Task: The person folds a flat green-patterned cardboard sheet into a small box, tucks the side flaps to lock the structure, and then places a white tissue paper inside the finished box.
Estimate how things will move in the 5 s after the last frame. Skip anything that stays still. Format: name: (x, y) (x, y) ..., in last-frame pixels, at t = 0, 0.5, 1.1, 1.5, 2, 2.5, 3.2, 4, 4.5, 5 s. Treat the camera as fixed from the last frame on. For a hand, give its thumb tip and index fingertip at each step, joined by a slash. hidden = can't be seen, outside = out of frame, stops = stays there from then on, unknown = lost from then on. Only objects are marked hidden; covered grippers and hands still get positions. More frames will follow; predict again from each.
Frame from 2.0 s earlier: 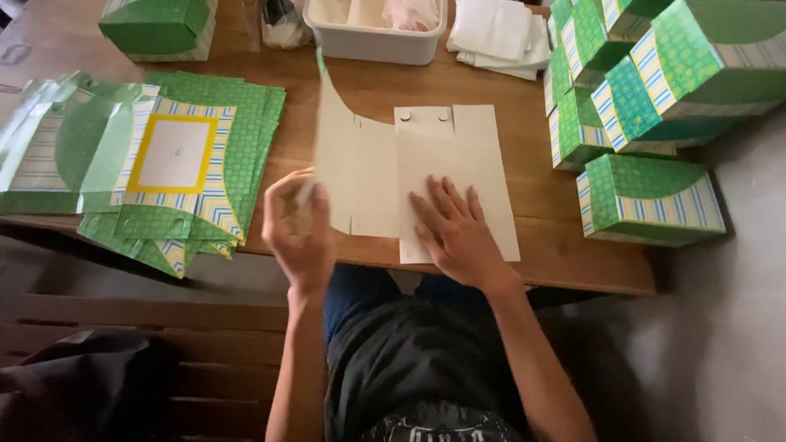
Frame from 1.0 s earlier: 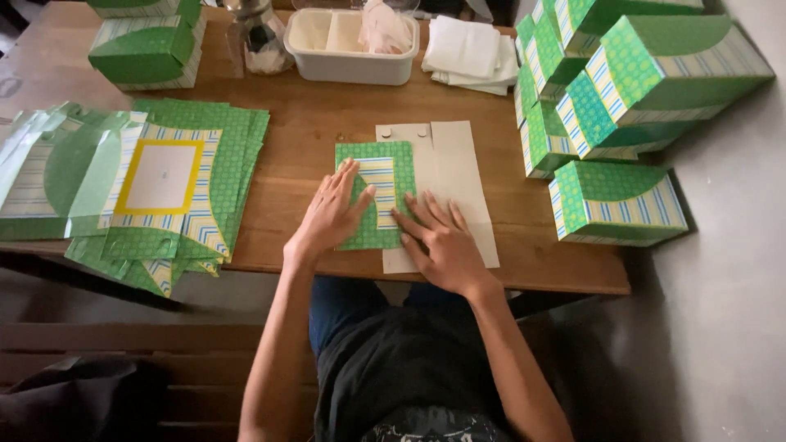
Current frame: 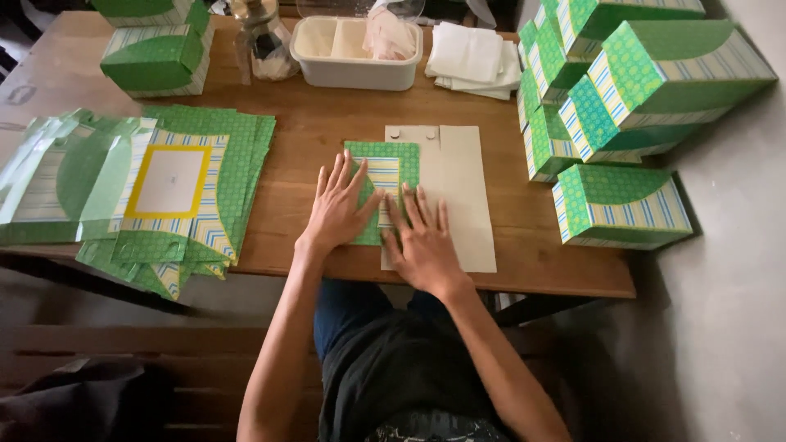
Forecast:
left hand: (384, 195)/(365, 162) (375, 266)/(352, 229) (368, 206)/(348, 185) (375, 199)/(349, 170) (371, 264)/(350, 227) (368, 201)/(346, 175) (373, 274)/(368, 270) (446, 351)/(431, 352) (457, 326)/(459, 327) (351, 256)/(353, 246)

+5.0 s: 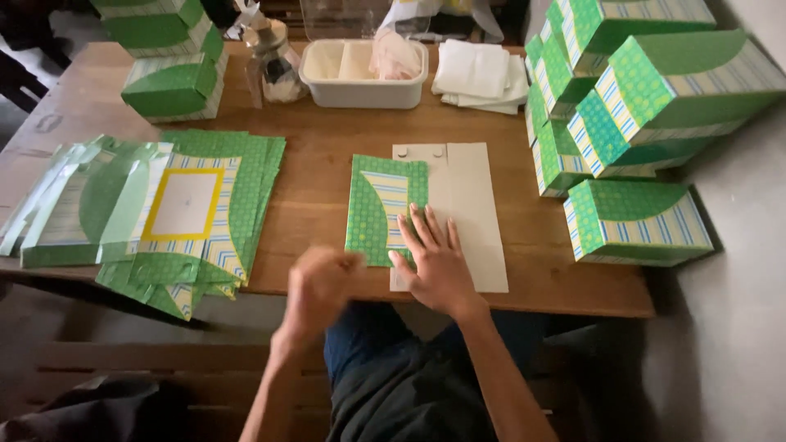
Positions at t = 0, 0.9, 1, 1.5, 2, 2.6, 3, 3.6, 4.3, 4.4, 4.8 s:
green-patterned cardboard box sheet: (429, 215) (424, 213) (424, 213) (425, 214) (427, 215) (425, 214) (425, 215) (423, 217) (417, 212) (417, 212) (410, 209)
left hand: (358, 272)/(360, 262) (348, 185)/(330, 166) (349, 180)/(333, 161) (347, 217)/(325, 208) (349, 240)/(321, 228) (352, 181)/(319, 171) (371, 240)/(328, 207) (455, 266)/(422, 209) (417, 240)/(399, 195) (409, 242)/(396, 194) (332, 212)/(312, 176)
right hand: (391, 255)/(399, 218) (385, 252)/(391, 219) (386, 253)/(391, 218) (388, 253)/(393, 220) (391, 255)/(396, 222) (386, 254)/(392, 219) (388, 256)/(393, 223) (484, 250)/(487, 227) (471, 253)/(475, 226) (471, 252)/(474, 225) (469, 261)/(475, 228)

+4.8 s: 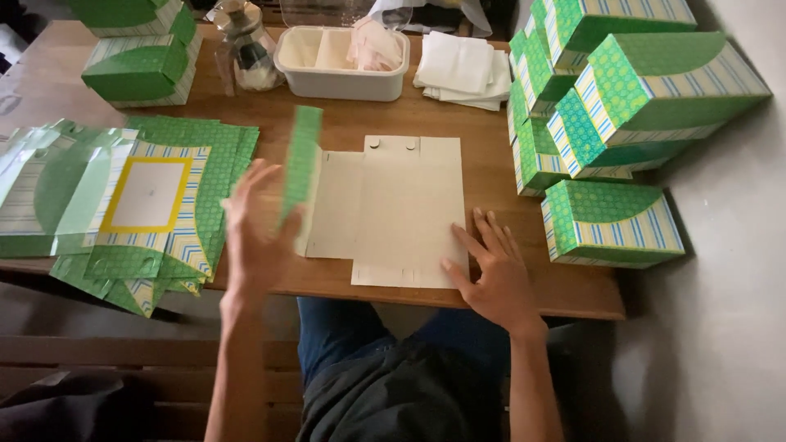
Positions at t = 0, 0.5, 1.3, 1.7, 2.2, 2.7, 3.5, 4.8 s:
green-patterned cardboard box sheet: (383, 206) (347, 204) (348, 214) (349, 211) (340, 209) (338, 213) (331, 201) (334, 212)
left hand: (300, 208)/(280, 169) (417, 307)/(407, 242) (405, 314)/(401, 263) (394, 310)/(376, 226) (384, 250)/(389, 220) (390, 258)/(405, 238) (390, 228)/(400, 222) (392, 239)/(405, 234)
right hand: (443, 261)/(451, 227) (433, 283)/(442, 240) (452, 301)/(452, 291) (414, 230)/(415, 214) (376, 230)/(373, 220) (405, 300)/(409, 291) (412, 252)/(396, 254) (411, 259)/(404, 267)

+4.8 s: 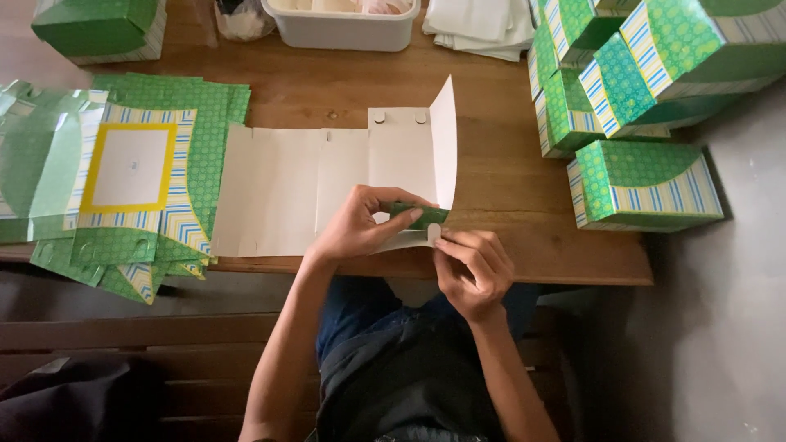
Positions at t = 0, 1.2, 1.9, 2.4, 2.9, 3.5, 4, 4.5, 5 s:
green-patterned cardboard box sheet: (354, 184) (356, 188) (358, 189) (358, 187) (353, 188) (353, 181) (362, 169) (359, 170) (367, 175)
left hand: (421, 213)/(434, 207) (426, 233)/(442, 221) (421, 238)/(443, 224) (421, 256)/(438, 231) (422, 238)/(432, 224) (414, 241)/(428, 222) (341, 335)/(326, 317) outside (408, 280)/(365, 238)
right hand: (439, 234)/(435, 243) (448, 232)/(446, 233) (441, 235)/(456, 232) (435, 228)/(463, 224) (456, 215)/(472, 192) (483, 169)/(485, 143) (486, 173)/(490, 151) (476, 174)/(481, 156) (476, 180)/(482, 164)

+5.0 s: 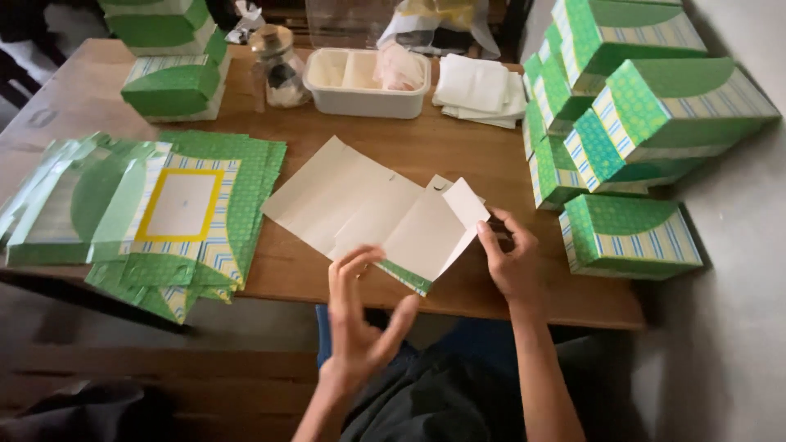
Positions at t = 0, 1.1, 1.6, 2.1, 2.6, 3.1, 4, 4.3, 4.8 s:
green-patterned cardboard box sheet: (383, 219) (381, 197) (388, 199) (388, 209) (385, 201) (387, 197) (396, 195) (401, 197) (403, 197)
left hand: (415, 304)/(380, 265) (331, 239)/(307, 206) (306, 204)/(316, 172) (332, 276)/(338, 243) (338, 248)/(333, 240) (354, 247)/(353, 236) (374, 254)/(375, 244) (378, 256)/(381, 247) (381, 260)/(383, 248)
right hand: (477, 225)/(483, 212) (408, 287)/(408, 256) (390, 293)/(385, 268) (390, 300)/(390, 276) (370, 297)/(368, 274) (386, 269)/(382, 266) (389, 268)/(385, 268) stops

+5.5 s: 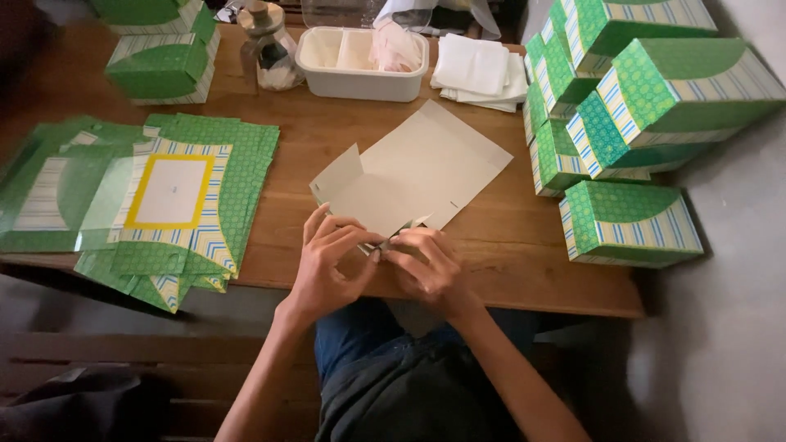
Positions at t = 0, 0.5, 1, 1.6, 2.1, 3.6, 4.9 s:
left hand: (379, 255)/(382, 242) (373, 252)/(376, 243) (373, 255)/(377, 245) (383, 259)/(381, 246) (377, 251)/(379, 245) (381, 263)/(375, 254) (378, 263)/(378, 259)
right hand: (386, 251)/(385, 255) (393, 243)/(388, 250) (392, 247)/(386, 254) (388, 248)/(386, 249) (389, 248)/(382, 249) (383, 258)/(390, 247) (382, 260)/(389, 234)

